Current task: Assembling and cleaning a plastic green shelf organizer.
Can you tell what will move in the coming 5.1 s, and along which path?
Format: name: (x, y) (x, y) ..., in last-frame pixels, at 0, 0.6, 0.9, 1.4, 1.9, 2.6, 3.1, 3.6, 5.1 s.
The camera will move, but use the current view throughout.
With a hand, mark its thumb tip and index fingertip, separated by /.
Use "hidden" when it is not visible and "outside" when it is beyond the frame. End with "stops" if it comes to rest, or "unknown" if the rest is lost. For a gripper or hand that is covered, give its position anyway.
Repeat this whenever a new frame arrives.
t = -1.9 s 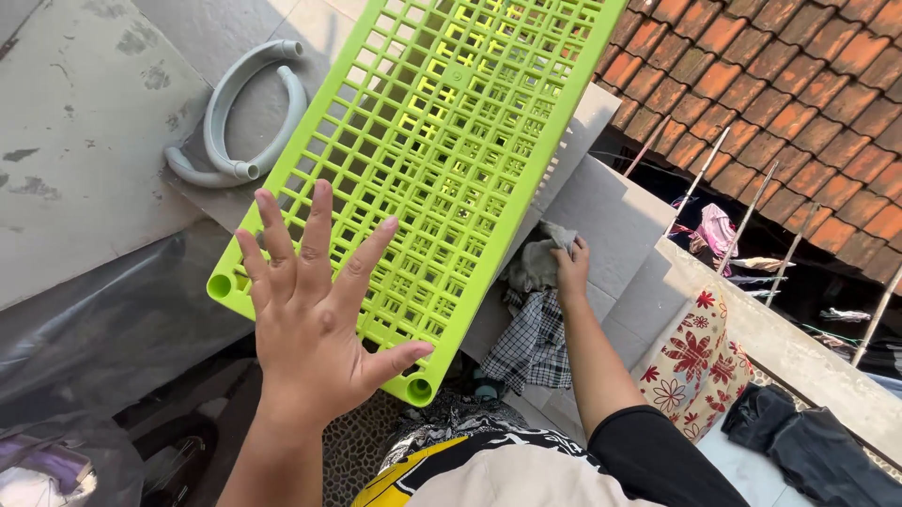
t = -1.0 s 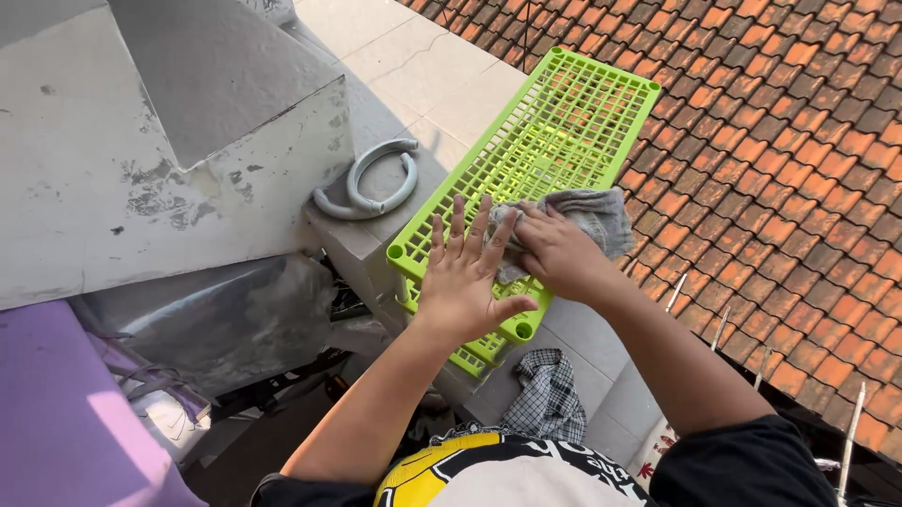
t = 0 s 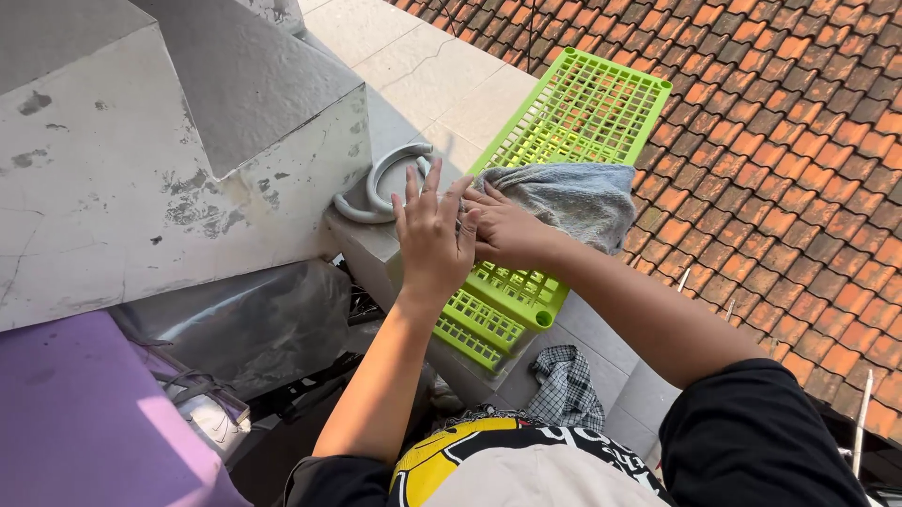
gray cleaning cloth: (561, 200) (540, 216) (536, 223) (532, 236) (513, 264) (492, 252) (509, 281) (527, 283) (576, 243)
left hand: (478, 210)/(468, 173) (502, 231)/(476, 175) (513, 250)/(476, 174) (512, 251)/(479, 174) (444, 242)/(440, 159) (412, 265)/(416, 240) (402, 261)/(427, 272) (402, 262)/(418, 277) (386, 263)/(413, 263)
right hand: (463, 242)/(443, 209) (528, 246)/(508, 222) (537, 254)/(527, 234) (517, 286)/(512, 262) (486, 312)/(476, 266) (414, 263)/(360, 226) (486, 332)/(470, 319) (494, 316)/(470, 291) (594, 236)/(582, 218)

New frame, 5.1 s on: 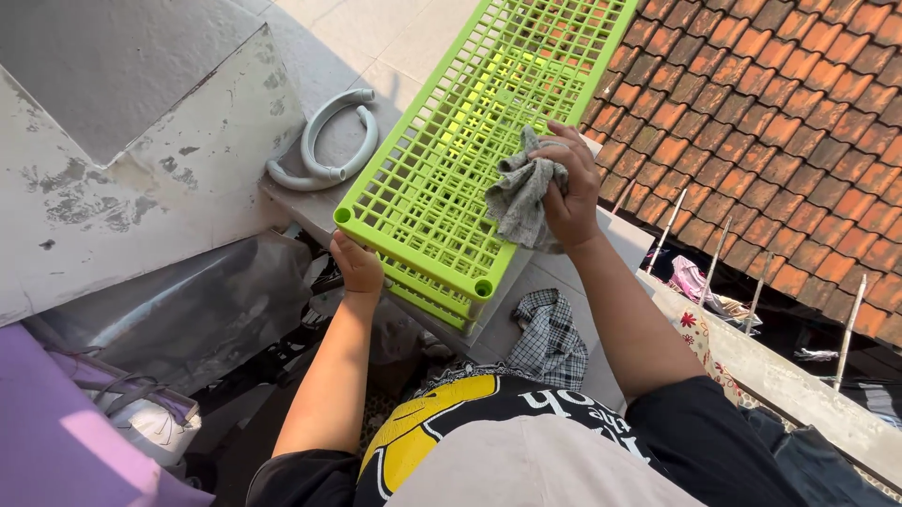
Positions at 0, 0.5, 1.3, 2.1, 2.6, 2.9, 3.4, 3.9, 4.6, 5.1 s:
gray cleaning cloth: (530, 190) (540, 158) (599, 23) (545, 110) (503, 99) (499, 102) (558, 18) (513, 87) (477, 212) (494, 221)
left hand: (335, 232)/(367, 228) (340, 231)/(370, 227) (337, 233)/(365, 240) (337, 240)/(367, 240) (340, 239)/(371, 243) (336, 236)/(370, 240) (329, 239)/(368, 231) (329, 238)/(365, 226) (324, 246)/(354, 238) (308, 247)/(339, 238)
right hand: (550, 179)/(533, 161) (559, 140)/(548, 131) (624, 1)/outside (573, 108)/(557, 100) (480, 88)/(442, 59) (399, 133)/(365, 135) outside (413, 124)/(394, 109) (481, 224)/(444, 210) (479, 242)/(468, 228)

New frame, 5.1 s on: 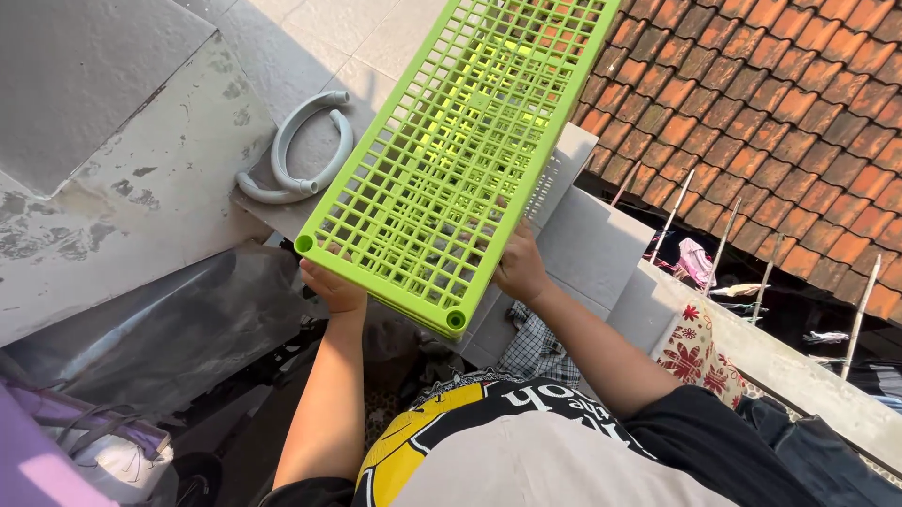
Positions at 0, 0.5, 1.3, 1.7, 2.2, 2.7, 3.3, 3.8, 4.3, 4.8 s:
gray cleaning cloth: (491, 228) (505, 231) (511, 225) (514, 222) (464, 230) (375, 294) (453, 212) (428, 192) (487, 130) (548, 66)
right hand: (477, 248)/(464, 234) (475, 258)/(461, 246) (561, 107)/(560, 91) (493, 255)/(482, 240) (493, 253)/(483, 238) (413, 296)/(387, 295) (474, 230)/(464, 213) (453, 218)/(439, 195) (465, 137)/(455, 116) (546, 83)/(546, 62)

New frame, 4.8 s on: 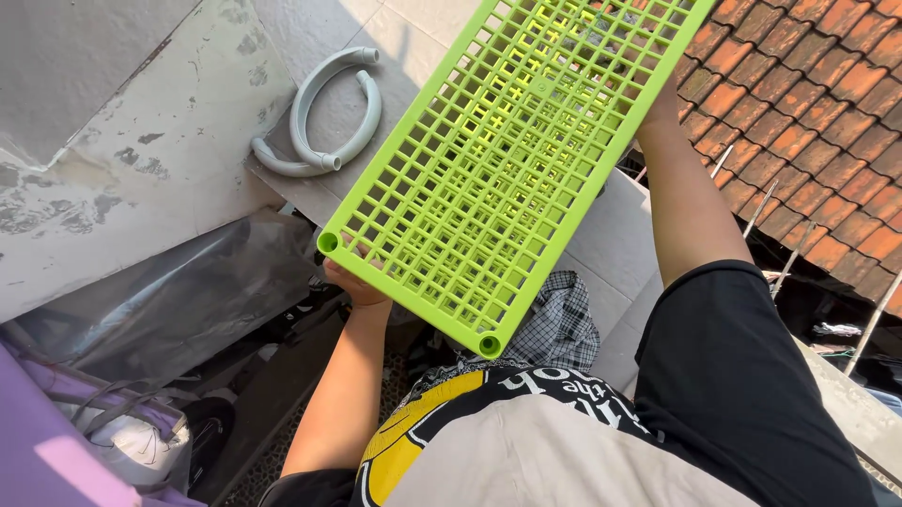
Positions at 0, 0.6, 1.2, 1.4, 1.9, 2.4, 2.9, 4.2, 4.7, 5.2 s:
gray cleaning cloth: (620, 42) (647, 207) (371, 253) (342, 277) (362, 232) (516, 196) (562, 303) (542, 333) stops
gray curved plastic handle: (304, 94) (304, 94) (304, 94) (304, 94) (304, 94) (304, 94) (304, 94) (306, 92) (268, 57) (522, 189)
left hand: (331, 253)/(367, 243) (333, 258)/(367, 224) (328, 253)/(361, 249) (326, 256)/(356, 240) (335, 241)/(363, 238) (329, 246)/(360, 217) (323, 246)/(352, 216) (318, 177)/(304, 152) (237, 176)/(209, 162) (289, 359)/(322, 304)
right hand: (614, 62)/(618, 38) (705, 190)/(712, 165) (448, 278)/(405, 239) (397, 308)/(346, 287) (364, 218)/(334, 189) (560, 211)/(554, 194) (606, 259)/(604, 252) (555, 254)/(547, 244) (557, 257)/(550, 245) (450, 315)/(461, 212)

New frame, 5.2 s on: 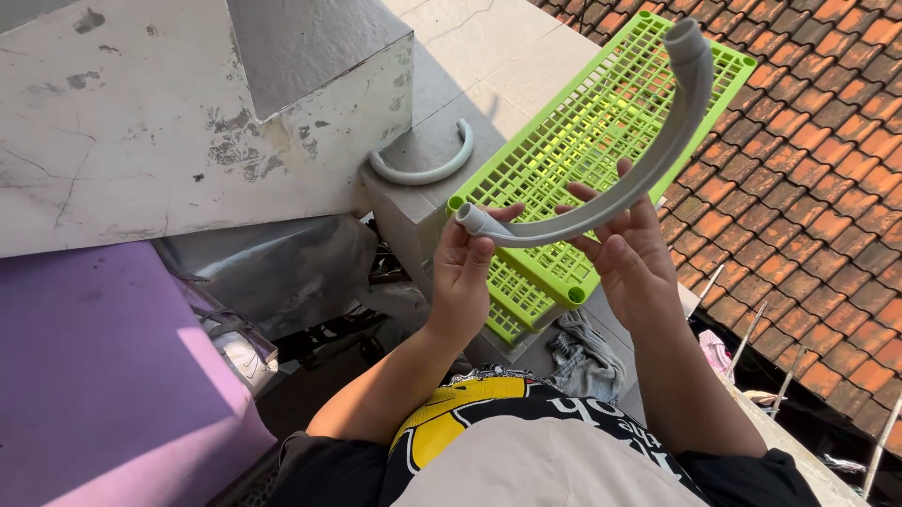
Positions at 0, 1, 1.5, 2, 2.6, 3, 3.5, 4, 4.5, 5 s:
gray curved plastic handle: (627, 190) (520, 178) (528, 185) (525, 185) (523, 194) (519, 203) (524, 200) (537, 204) (526, 209) (534, 211)
left hand: (483, 241)/(501, 217) (444, 189)/(447, 173) (463, 184)/(467, 171) (461, 183)/(467, 170) (459, 184)/(462, 170) (459, 186)/(463, 171) (460, 153)/(467, 100) (545, 146)/(562, 98) (510, 136)/(504, 94) (435, 203)/(470, 220)
right hand: (611, 228)/(627, 161) (529, 211)/(525, 173) (530, 215)/(525, 177) (529, 215)/(525, 174) (523, 219)/(516, 174) (523, 225)/(519, 179) (526, 225)/(524, 178) (517, 210)/(553, 140) (520, 207)/(550, 136) (446, 199)/(459, 133)

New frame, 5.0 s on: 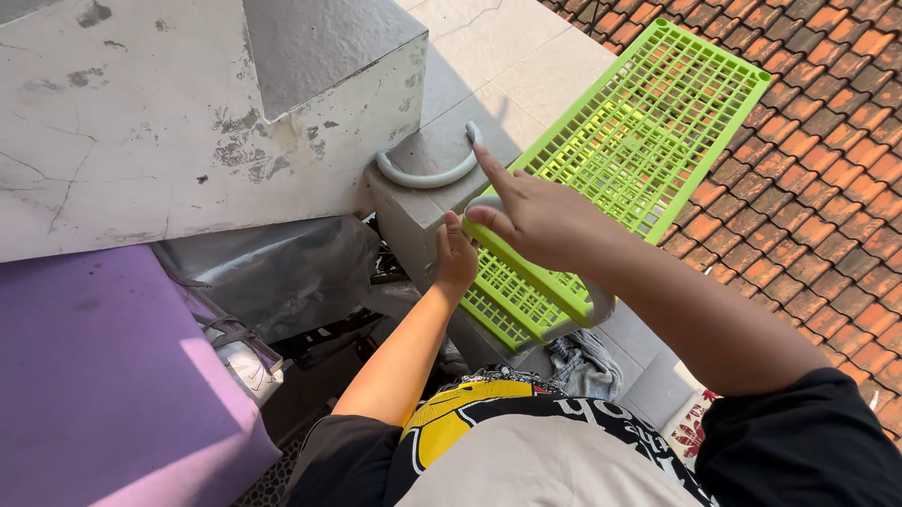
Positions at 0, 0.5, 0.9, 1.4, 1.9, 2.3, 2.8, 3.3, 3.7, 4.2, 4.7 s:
green plastic shelf rack: (617, 172) (617, 172) (617, 172) (617, 172) (661, 197) (754, 245) (838, 283) (729, 257) (705, 230) (694, 222) (632, 162)
gray curved plastic handle: (550, 225) (558, 235) (553, 230) (549, 232) (549, 242) (558, 192) (597, 87) (600, 49) (654, 7) hidden hidden
left hand: (447, 213)/(482, 231) (454, 218)/(472, 239) (454, 213)/(472, 236) (454, 206)/(467, 232) (471, 199)/(481, 217) (513, 164)/(528, 153) (620, 252)/(638, 233) (625, 185)/(656, 178) (646, 136)/(668, 140) (639, 99)/(665, 114) (480, 151)/(492, 139)
right hand: (471, 218)/(484, 148) (455, 220)/(459, 136) (471, 221)/(476, 141) (709, 181)/(697, 174) (720, 205)/(696, 182) (782, 273)/(757, 225) (740, 276)/(748, 275) (672, 306)/(692, 268) outside (773, 360)/(739, 308) (641, 261)/(638, 223)

